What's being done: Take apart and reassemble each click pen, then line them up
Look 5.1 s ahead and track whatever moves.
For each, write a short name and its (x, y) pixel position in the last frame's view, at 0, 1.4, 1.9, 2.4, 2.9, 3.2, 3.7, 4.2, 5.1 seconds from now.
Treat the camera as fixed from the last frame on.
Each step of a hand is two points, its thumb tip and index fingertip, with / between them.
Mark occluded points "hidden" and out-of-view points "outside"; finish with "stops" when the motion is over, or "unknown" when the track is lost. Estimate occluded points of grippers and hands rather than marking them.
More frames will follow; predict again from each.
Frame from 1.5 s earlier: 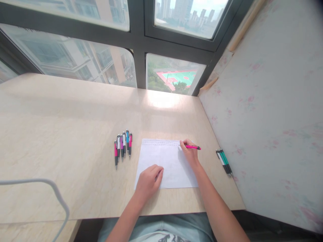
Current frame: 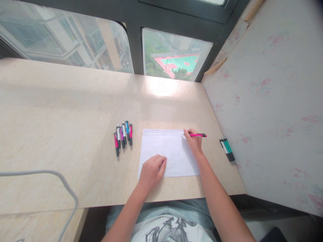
pink click pen: (196, 135) (212, 154) (206, 153) (209, 157) (209, 156) (204, 153) (218, 153) (219, 153) (222, 147)
right hand: (186, 130)/(187, 137) (199, 148)/(200, 145) (200, 153)/(209, 142) (201, 154)/(211, 143) (201, 157)/(212, 144) (198, 154)/(203, 143) (217, 153)/(213, 156) (219, 156)/(218, 155) (224, 150)/(224, 151)

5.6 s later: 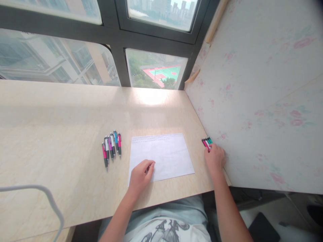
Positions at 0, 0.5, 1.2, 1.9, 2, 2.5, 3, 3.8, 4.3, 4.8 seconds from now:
pink click pen (barrel): (104, 154) (104, 154) (102, 152) (100, 152) (98, 152) (118, 158) (153, 165) (156, 168) (155, 166) (153, 166)
left hand: (153, 166)/(155, 167) (149, 165)/(152, 165) (103, 157)/(101, 156) (102, 154)/(100, 157) (101, 155)/(100, 158) (120, 154)/(118, 151) (157, 165)/(154, 164) (160, 170)/(164, 165) (157, 166)/(161, 164) (154, 164)/(160, 165)
right hand: (209, 149)/(209, 147) (178, 158)/(177, 159) (181, 157)/(181, 157) (182, 156)/(181, 157) (182, 156)/(181, 157) (187, 156)/(183, 156) (165, 162)/(163, 166) (171, 159)/(169, 174) (170, 161)/(168, 175) (168, 164)/(165, 176)

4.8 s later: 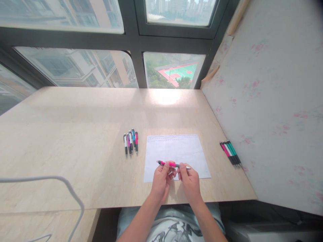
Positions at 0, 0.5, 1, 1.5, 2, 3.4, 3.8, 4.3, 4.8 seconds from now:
left hand: (169, 162)/(174, 165) (166, 161)/(171, 163) (166, 161)/(170, 162) (166, 160)/(170, 161) (167, 160)/(170, 161) (168, 162)/(171, 161) (168, 163)/(170, 162) (167, 162)/(169, 161) (165, 162)/(167, 162)
right hand: (182, 164)/(179, 176) (178, 169)/(177, 167) (181, 169)/(181, 168) (180, 168)/(179, 164) (183, 167)/(181, 165) (185, 168)/(183, 168) (187, 165)/(185, 177) (187, 164)/(183, 173) (187, 168)/(185, 168)

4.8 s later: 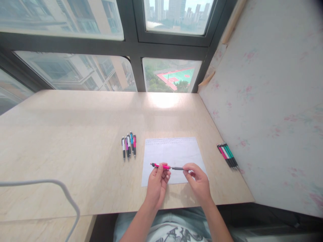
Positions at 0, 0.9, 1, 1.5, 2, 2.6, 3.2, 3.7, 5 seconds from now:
pink click pen (barrel): (161, 166) (161, 167) (160, 167) (159, 168) (158, 166) (162, 168) (161, 169) (158, 163) (160, 159)
black pen grip with tip: (178, 168) (186, 169) (187, 169) (180, 171) (186, 168) (179, 174) (183, 173) (192, 158) (186, 150)
left hand: (163, 166)/(165, 165) (162, 167)/(164, 166) (161, 167)/(163, 166) (163, 167)/(164, 165) (160, 165)/(161, 164) (164, 168)/(166, 167) (162, 169)/(165, 167) (158, 165)/(160, 162) (162, 159)/(163, 157)
right hand: (185, 171)/(183, 171) (194, 171)/(193, 168) (195, 170)/(194, 168) (187, 171)/(185, 171) (192, 168)/(190, 168) (185, 177)/(182, 176) (190, 175)/(189, 172) (196, 163)/(196, 161) (187, 153)/(188, 155)

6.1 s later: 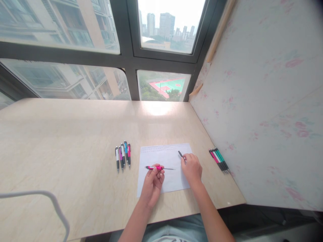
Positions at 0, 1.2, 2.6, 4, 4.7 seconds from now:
thin pen ink refill: (169, 169) (170, 170) (172, 170) (178, 163) (177, 162)
left hand: (158, 168)/(158, 166) (160, 169)/(160, 166) (159, 169)/(160, 167) (162, 169)/(163, 169) (163, 169)/(165, 170)
right hand: (184, 159)/(183, 159) (175, 172)/(174, 173) (180, 157)/(178, 158) (182, 170)/(185, 177) (182, 169)/(183, 172)

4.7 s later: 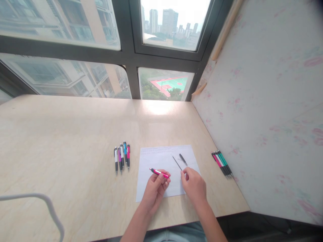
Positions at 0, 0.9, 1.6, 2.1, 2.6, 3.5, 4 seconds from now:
pink click pen (barrel): (160, 173) (161, 173) (166, 176) (164, 174) (161, 177) (169, 172) (174, 162)
left hand: (164, 174)/(166, 174) (164, 174)/(166, 174) (172, 178)/(172, 176) (169, 176)/(169, 174) (166, 178)/(167, 176) (167, 176)/(168, 173) (165, 176)/(167, 176)
right hand: (184, 173)/(184, 176) (182, 174)/(181, 178) (173, 175)/(172, 184) (179, 173)/(177, 173) (179, 163)/(178, 161) (175, 183)/(174, 186) (177, 170)/(177, 173)

